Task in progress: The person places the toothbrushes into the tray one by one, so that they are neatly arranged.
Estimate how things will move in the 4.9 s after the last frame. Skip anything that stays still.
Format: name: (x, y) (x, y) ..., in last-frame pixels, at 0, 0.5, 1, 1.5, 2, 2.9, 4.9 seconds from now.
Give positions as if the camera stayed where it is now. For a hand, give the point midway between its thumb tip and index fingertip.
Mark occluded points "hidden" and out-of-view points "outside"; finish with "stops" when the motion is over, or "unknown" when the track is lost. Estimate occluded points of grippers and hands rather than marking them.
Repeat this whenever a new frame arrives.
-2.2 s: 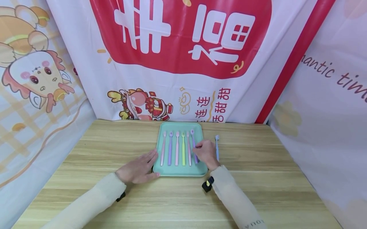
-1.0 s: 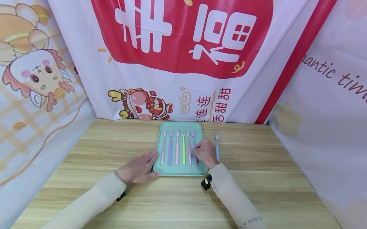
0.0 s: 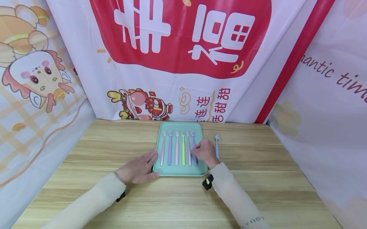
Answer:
right hand: (190, 150) (194, 146) (203, 143) (214, 145) (215, 151) (212, 152) (211, 146)

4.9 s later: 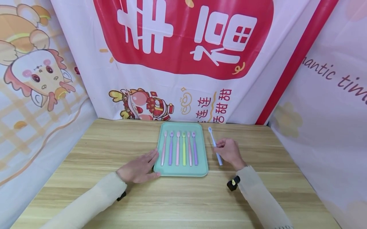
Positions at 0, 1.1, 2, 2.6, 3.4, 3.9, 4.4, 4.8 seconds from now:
light blue toothbrush: (216, 146) (209, 145) (202, 146) stops
right hand: (212, 147) (205, 146) (198, 146) (197, 147) (197, 148) stops

